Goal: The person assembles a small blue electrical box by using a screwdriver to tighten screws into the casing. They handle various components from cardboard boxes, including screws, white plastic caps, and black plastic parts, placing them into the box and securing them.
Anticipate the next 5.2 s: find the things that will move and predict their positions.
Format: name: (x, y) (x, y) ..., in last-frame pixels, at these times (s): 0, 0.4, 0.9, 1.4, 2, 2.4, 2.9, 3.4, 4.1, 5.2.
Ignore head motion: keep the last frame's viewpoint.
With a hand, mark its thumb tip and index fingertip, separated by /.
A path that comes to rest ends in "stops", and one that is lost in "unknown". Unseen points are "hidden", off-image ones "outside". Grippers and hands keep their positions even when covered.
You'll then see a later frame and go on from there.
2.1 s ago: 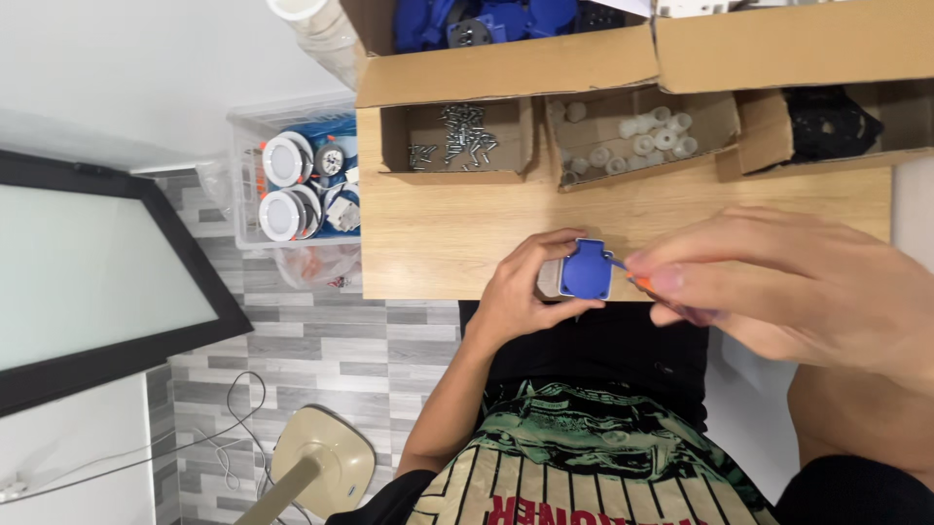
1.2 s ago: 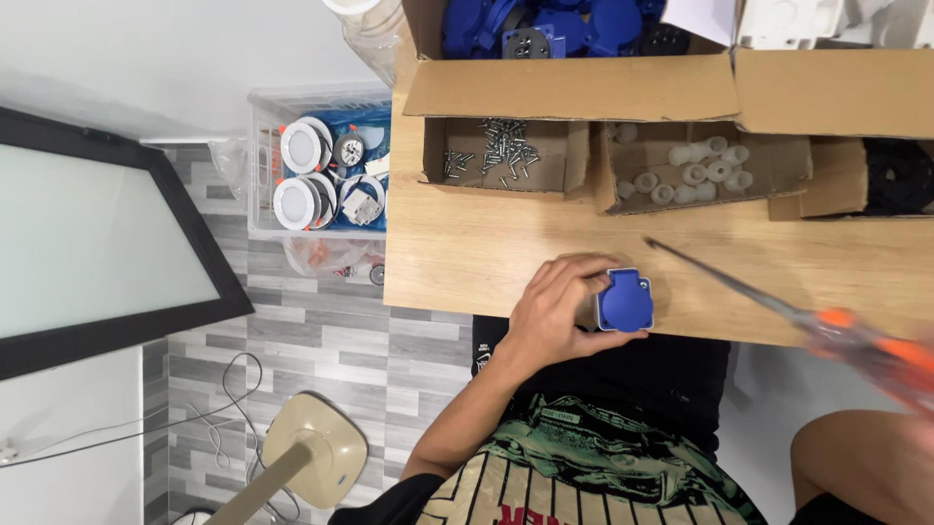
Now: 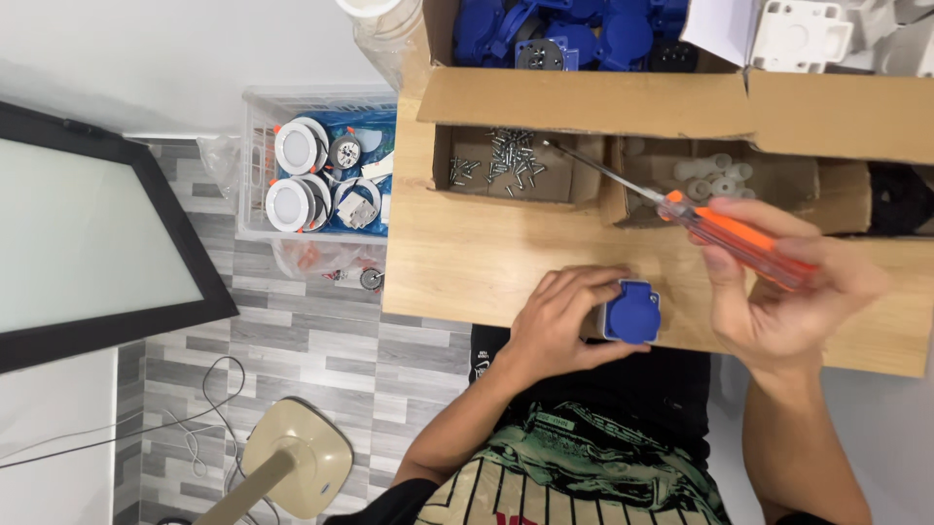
orange-handled screwdriver: (698, 219) (751, 264) (746, 365) (723, 391) (696, 391) (686, 390) (669, 406) (699, 408) (917, 469) (857, 424)
blue-lidded electrical socket box: (630, 312) (634, 321) (635, 336) stops
small metal screw: (547, 141) (573, 171) (566, 289) (547, 346) (533, 356) (527, 349) (513, 367) (540, 380) (665, 462) (697, 452)
left hand: (646, 352)/(615, 294) (646, 368)/(622, 292) (548, 335)/(538, 299) (545, 355)/(544, 343) (529, 359)/(528, 351) (517, 347)/(516, 338) (503, 355)/(505, 348) (531, 377)/(533, 370) (599, 417)/(616, 358) (628, 361)/(655, 309)
right hand: (716, 245)/(799, 251) (775, 292)/(860, 312) (808, 394)/(848, 392) (783, 423)/(825, 419) (756, 422)/(790, 410) (736, 425)/(773, 412) (719, 435)/(748, 424) (740, 436)/(783, 417) outside (857, 420)/outside

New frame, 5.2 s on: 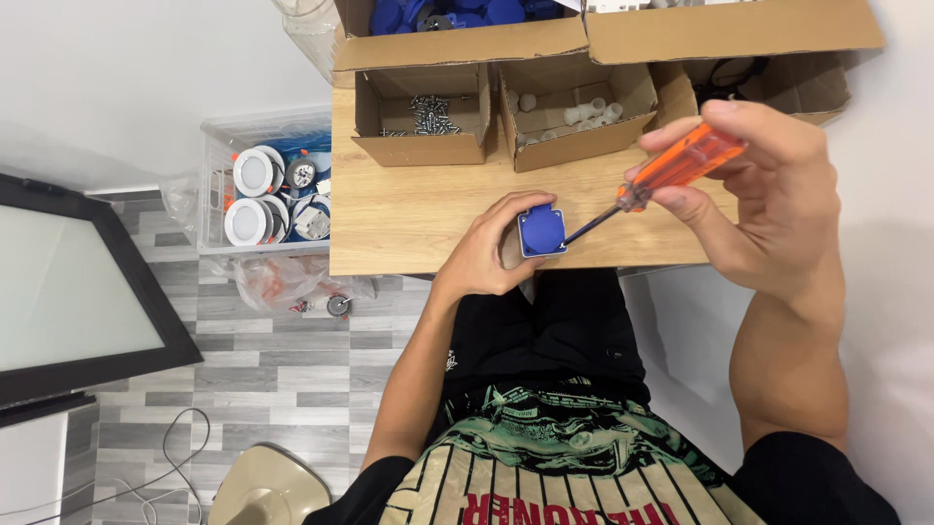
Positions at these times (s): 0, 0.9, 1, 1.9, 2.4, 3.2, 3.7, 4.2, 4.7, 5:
orange-handled screwdriver: (657, 178) (645, 173) (656, 181) (636, 186) (640, 188) (636, 192) (627, 205) (631, 193) (618, 192) (620, 191)
right hand: (666, 188)/(717, 119) (610, 191)/(652, 96) (653, 201)/(650, 111) (641, 206)/(640, 122) (585, 212)/(651, 129) (596, 207)/(642, 130) (612, 221)/(615, 162) (582, 206)/(623, 143) (603, 214)/(612, 150) (614, 210)/(625, 135)

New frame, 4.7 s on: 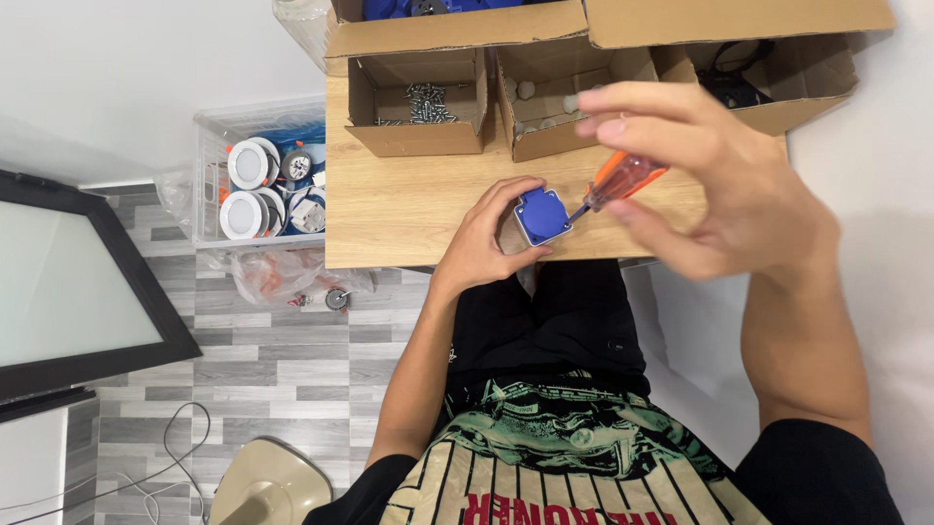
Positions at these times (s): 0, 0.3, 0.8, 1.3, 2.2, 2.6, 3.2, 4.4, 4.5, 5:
right hand: (603, 203)/(613, 136) (615, 200)/(626, 120) (554, 214)/(608, 137) (608, 210)/(607, 143) (598, 195)/(604, 132) (552, 193)/(615, 132) (615, 211)/(607, 143) (565, 207)/(590, 148) (578, 215)/(584, 149) (591, 199)/(596, 136)

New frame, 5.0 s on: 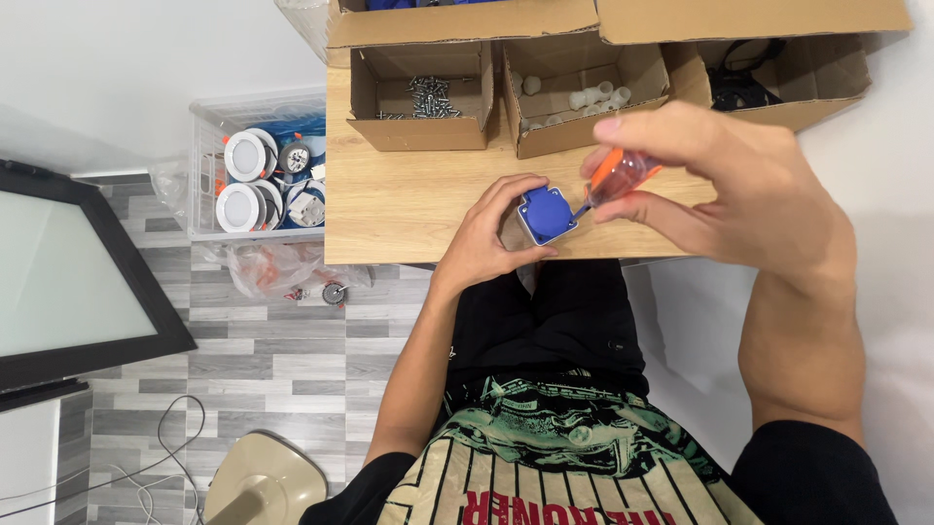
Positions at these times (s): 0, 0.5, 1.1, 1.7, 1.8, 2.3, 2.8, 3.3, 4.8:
orange-handled screwdriver: (614, 179) (628, 165) (629, 130) (562, 72) (533, 54) (507, 55) (618, 117) (644, 215) (650, 271)
small metal screw: hidden hidden hidden hidden hidden hidden (446, 101) (466, 212) hidden
left hand: (558, 253)/(546, 181) (561, 259)/(542, 183) (568, 246)/(521, 187) (567, 243)/(522, 184) (566, 241)/(521, 184) (565, 242)/(521, 187) (542, 242)/(503, 176) (475, 222)/(459, 199) (525, 316)/(526, 307)
right hand: (599, 199)/(607, 135) (583, 223)/(644, 117) (573, 162)/(664, 72) (567, 86)/(594, 45) (539, 79)/(577, 35) (504, 76)/(533, 36) (651, 125)/(726, 104) (692, 228)/(758, 198) (684, 283)/(732, 237)

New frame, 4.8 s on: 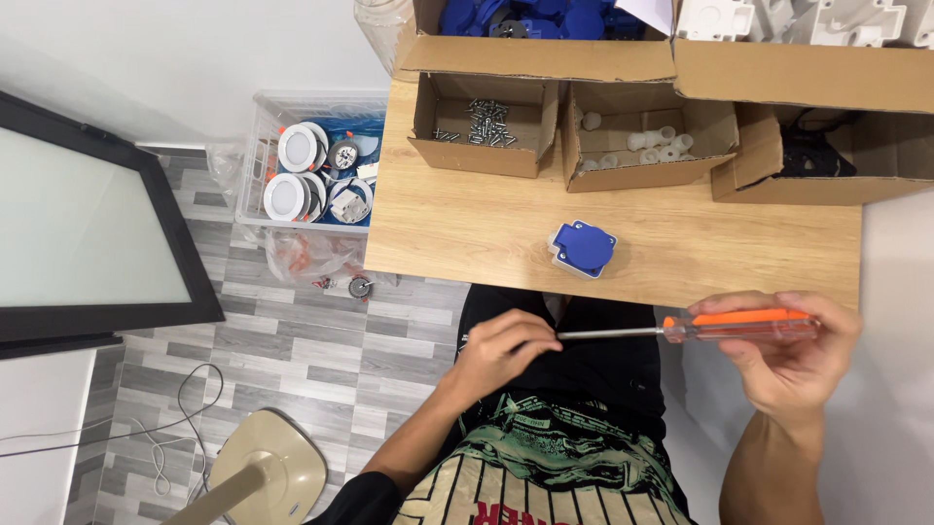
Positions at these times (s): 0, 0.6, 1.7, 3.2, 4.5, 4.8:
orange-handled screwdriver: (693, 327) (795, 349) (750, 233) (737, 254) (719, 260) (718, 254)
blue-lidded electrical socket box: (582, 249) (582, 249) (584, 273) stops
small metal screw: hidden (609, 353) (621, 277) stops
left hand: (557, 349)/(558, 341) (583, 325)/(578, 294) (590, 305)/(587, 248) stops
right hand: (728, 344)/(787, 307) (810, 371)/(907, 304) (746, 230)/(834, 160) (683, 274)/(804, 191) (700, 277)/(769, 207) (647, 259)/(761, 204)

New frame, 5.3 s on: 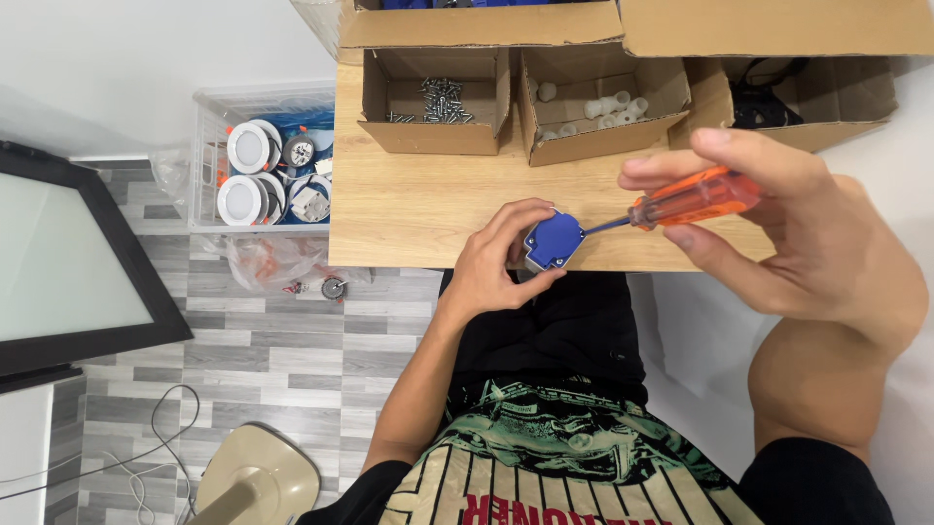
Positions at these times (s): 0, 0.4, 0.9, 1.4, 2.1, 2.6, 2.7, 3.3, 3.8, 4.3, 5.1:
orange-handled screwdriver: (676, 204) (669, 189) (650, 212) (649, 203) (660, 202) (657, 183) (655, 191) (646, 200) (656, 205) (655, 211) (660, 177)
right hand: (680, 233)/(702, 144) (618, 206)/(711, 127) (654, 225)/(628, 171) (608, 205)/(663, 151) (670, 216)/(677, 154) (611, 182)/(674, 123) (603, 182)/(673, 134) (651, 217)/(662, 150) (590, 191)/(653, 145) (660, 231)/(652, 162) (593, 205)/(681, 111)

